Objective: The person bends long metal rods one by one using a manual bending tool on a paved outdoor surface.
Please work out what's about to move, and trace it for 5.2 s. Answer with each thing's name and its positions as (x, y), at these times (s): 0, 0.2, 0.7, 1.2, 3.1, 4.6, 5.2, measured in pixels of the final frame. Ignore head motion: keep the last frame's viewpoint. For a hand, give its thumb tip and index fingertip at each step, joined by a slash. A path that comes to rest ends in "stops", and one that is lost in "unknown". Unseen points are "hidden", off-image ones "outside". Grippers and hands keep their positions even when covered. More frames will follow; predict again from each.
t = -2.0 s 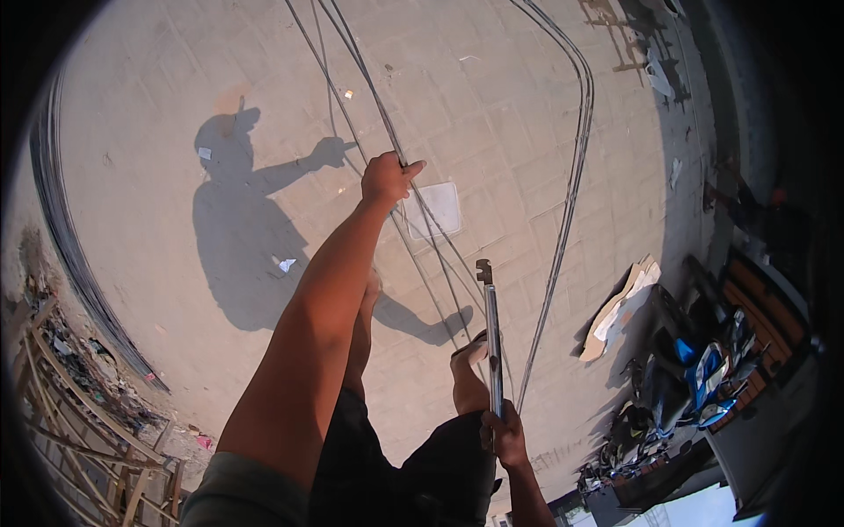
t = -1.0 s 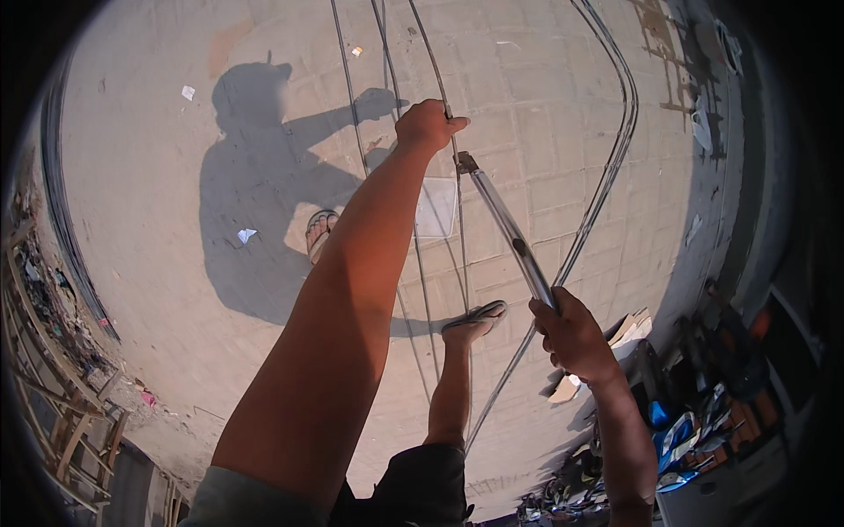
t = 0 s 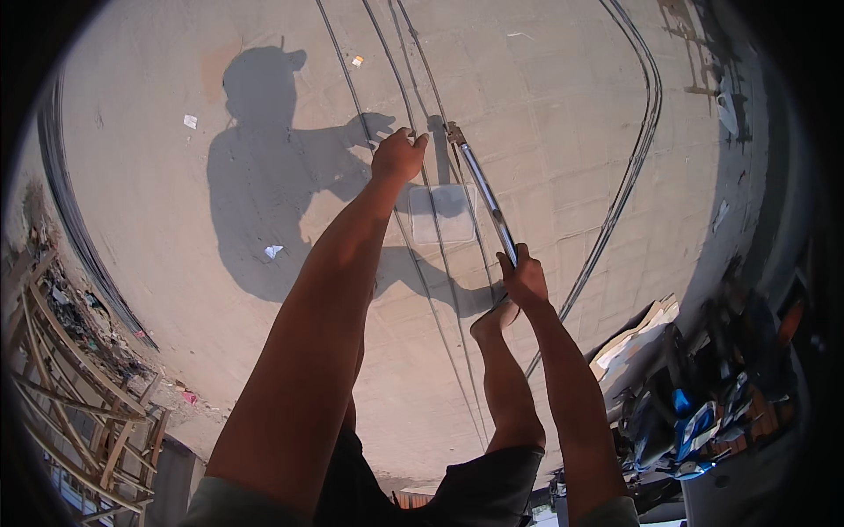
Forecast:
metal rebar bending tool: (485, 195) (490, 190) (494, 197) (510, 168) (489, 143) (456, 124) (555, 196)
long steel rod: (444, 129) (449, 124) (428, 99) (452, 95) (436, 79) stops
left hand: (430, 136)/(413, 133) (430, 135)/(416, 132) (441, 73)/(437, 77) (455, 69)/(452, 74) (443, 64)/(439, 64) (405, 90)/(402, 89) (286, 186)/(283, 183)
right hand: (500, 256)/(514, 258) (511, 258)/(525, 260) (517, 263)/(531, 262) (533, 234)/(547, 239) (513, 203)/(526, 196) (450, 181)/(460, 175) (522, 249)/(525, 256)

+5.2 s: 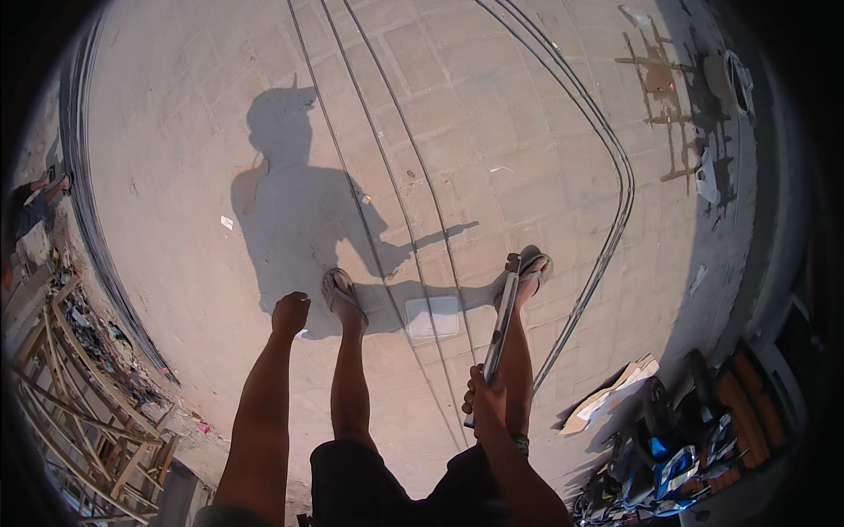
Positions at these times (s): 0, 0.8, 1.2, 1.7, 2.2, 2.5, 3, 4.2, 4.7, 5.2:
metal rebar bending tool: (500, 332) (561, 296) (561, 295) (496, 254) (364, 396) (393, 403) (457, 410) (436, 320) (431, 337) (418, 327)
long steel rod: (621, 184) (614, 168) (615, 161) (617, 247) (413, 284) (398, 273) (389, 264) (400, 246) (401, 251) (394, 251)
left hand: (311, 299)/(307, 294) (599, 179)/(612, 159) (612, 176)/(611, 161) (627, 259)/(618, 255) (425, 291)/(413, 272) (400, 274)/(391, 272) (399, 267)/(390, 261) (408, 239)/(395, 239) (410, 247)/(401, 249) (406, 251)/(395, 253)
right hand: (471, 371)/(475, 373) (556, 315)/(546, 318) (553, 314)/(549, 319) (461, 327)/(463, 332) (363, 417)/(379, 412) (386, 445)/(401, 434) (456, 463)/(465, 459) (453, 369)/(463, 358) (438, 387)/(447, 385) (426, 380)/(439, 364)

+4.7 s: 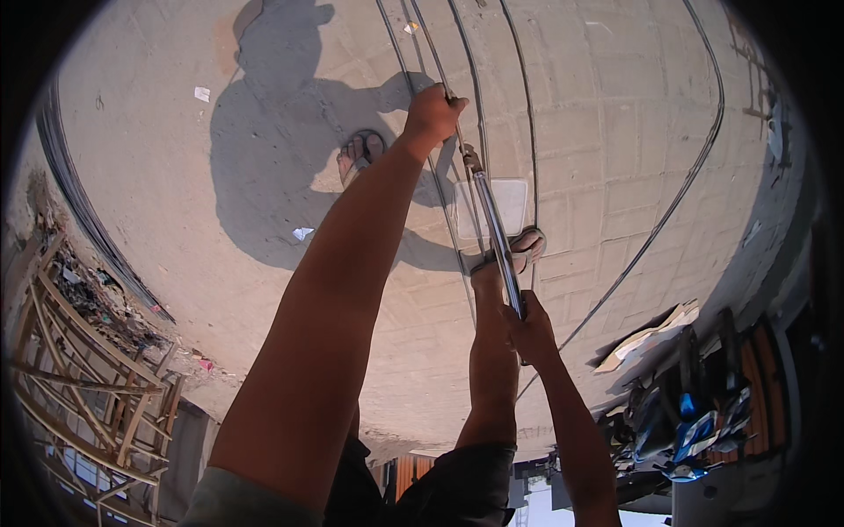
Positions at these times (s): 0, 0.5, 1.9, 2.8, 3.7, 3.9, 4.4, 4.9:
metal rebar bending tool: (496, 231) (486, 211) (498, 163) (494, 169) (497, 162) (497, 157) (487, 151) (477, 157)
long steel rod: (452, 105) (442, 104) (442, 75) (442, 73) (435, 75) stops
left hand: (467, 100)/(451, 105) (461, 104)/(442, 109) (450, 70)/(439, 73) (448, 68)/(436, 72) (447, 70)/(440, 65) (443, 75)/(437, 70) stops
right hand: (507, 306)/(516, 302) (498, 294)/(516, 269) (517, 241)/(533, 216) (510, 248)/(526, 214) (532, 235)/(541, 200) (528, 234)/(537, 197) (507, 235)/(521, 193) (494, 242)/(508, 203)

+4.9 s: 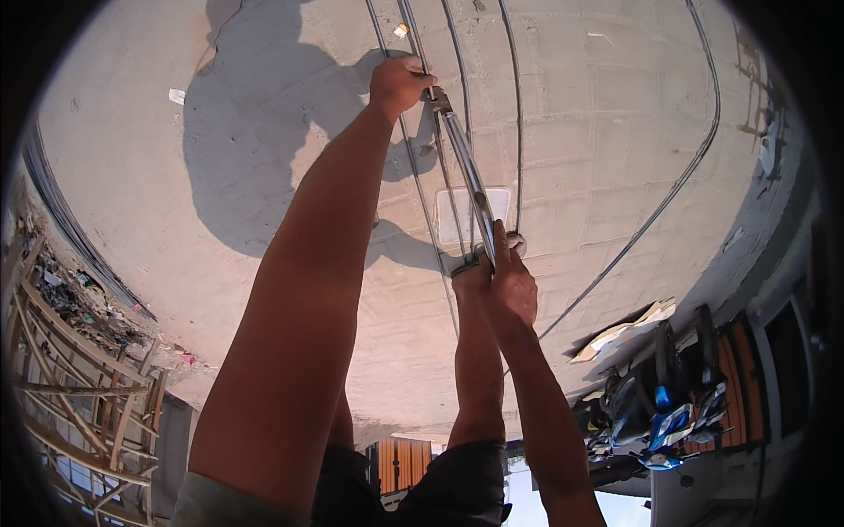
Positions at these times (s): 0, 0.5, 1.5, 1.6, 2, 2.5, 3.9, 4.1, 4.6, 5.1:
metal rebar bending tool: (471, 174) (485, 170) (615, 197) (656, 178) (736, 164) (708, 173) (651, 210) (600, 277) (460, 383) (499, 369)
long steel rod: (429, 79) (455, 68) stops
long steel rod: (716, 123) (716, 123) (716, 123) (716, 123) (716, 123) (716, 123) (738, 133) (763, 169) (440, 140) (467, 147)
left hand: (436, 82)/(428, 72) (426, 109)/(418, 97) (510, 142)/(500, 133) (560, 156)/(550, 147) (496, 169)/(485, 159) (543, 119)/(534, 109) (735, 134)/(734, 122) unknown
right hand: (483, 260)/(499, 223) (506, 260)/(512, 254) (612, 255)/(606, 265) (647, 237)/(637, 240) (723, 184)/(719, 187) (702, 214)/(700, 206) (640, 270)/(639, 268) (579, 321)/(577, 326) (451, 433)/(454, 442) (482, 438)/(480, 443)

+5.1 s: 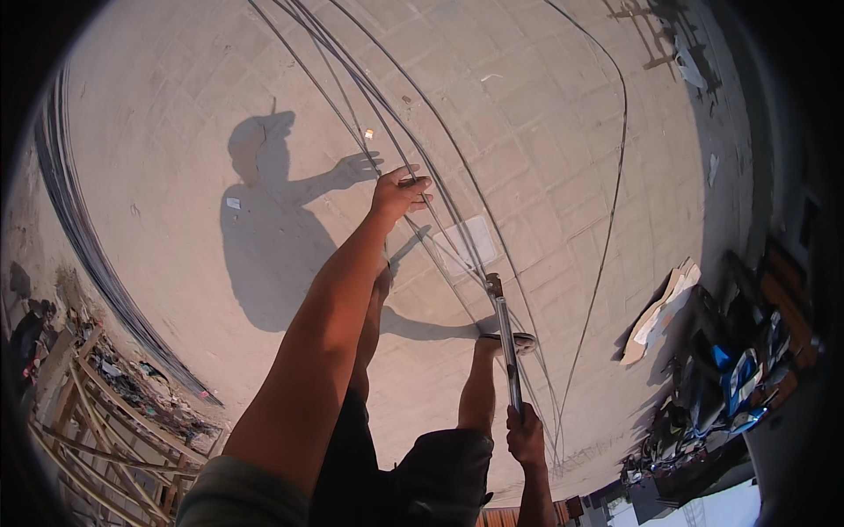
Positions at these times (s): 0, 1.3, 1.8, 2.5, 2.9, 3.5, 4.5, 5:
metal rebar bending tool: (508, 345) (498, 243) (493, 233) (488, 220) (495, 215) (473, 222) (475, 194) (481, 197)
long steel rod: (422, 192) (429, 160) (423, 157) (430, 153) (433, 151) (423, 152) (424, 143) (429, 142)
left hand: (428, 182)/(420, 170) (437, 152)/(429, 149) (431, 150)/(426, 150) (434, 143)/(431, 146) (437, 141)/(435, 142) (430, 142)/(427, 144) (429, 142)/(422, 141) (436, 140)/(429, 144)
right hand: (512, 409)/(514, 417) (525, 298)/(539, 298) (521, 284)/(533, 281) (517, 269)/(528, 265) (523, 262)/(532, 256) (495, 273)/(506, 261) (504, 244)/(512, 228) (506, 245)/(508, 221)

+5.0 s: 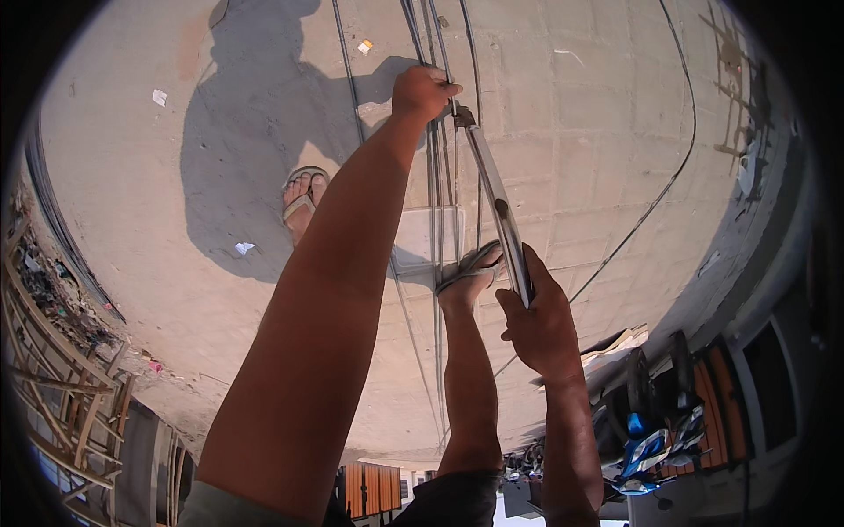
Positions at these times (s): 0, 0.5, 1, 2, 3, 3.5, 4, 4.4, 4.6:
metal rebar bending tool: (498, 203) (487, 203) (485, 197) (472, 198) (473, 305) (470, 289) (470, 289) (471, 290) (488, 225)
long steel rod: (451, 90) (449, 88) (446, 87) (450, 92) (489, 113) stops
left hand: (460, 90)/(447, 91) (458, 89)/(447, 84) (455, 86)/(446, 86) (449, 88)/(439, 86) (534, 379)/(607, 327) (335, 192)/(327, 173) (331, 192)/(324, 175) (424, 210)/(423, 195) (524, 208)/(519, 194)
right hand: (505, 291)/(519, 253) (488, 289)/(505, 252) (491, 282)/(508, 245) (467, 280)/(488, 247) (448, 372)/(460, 359) (443, 354)/(460, 339) stops

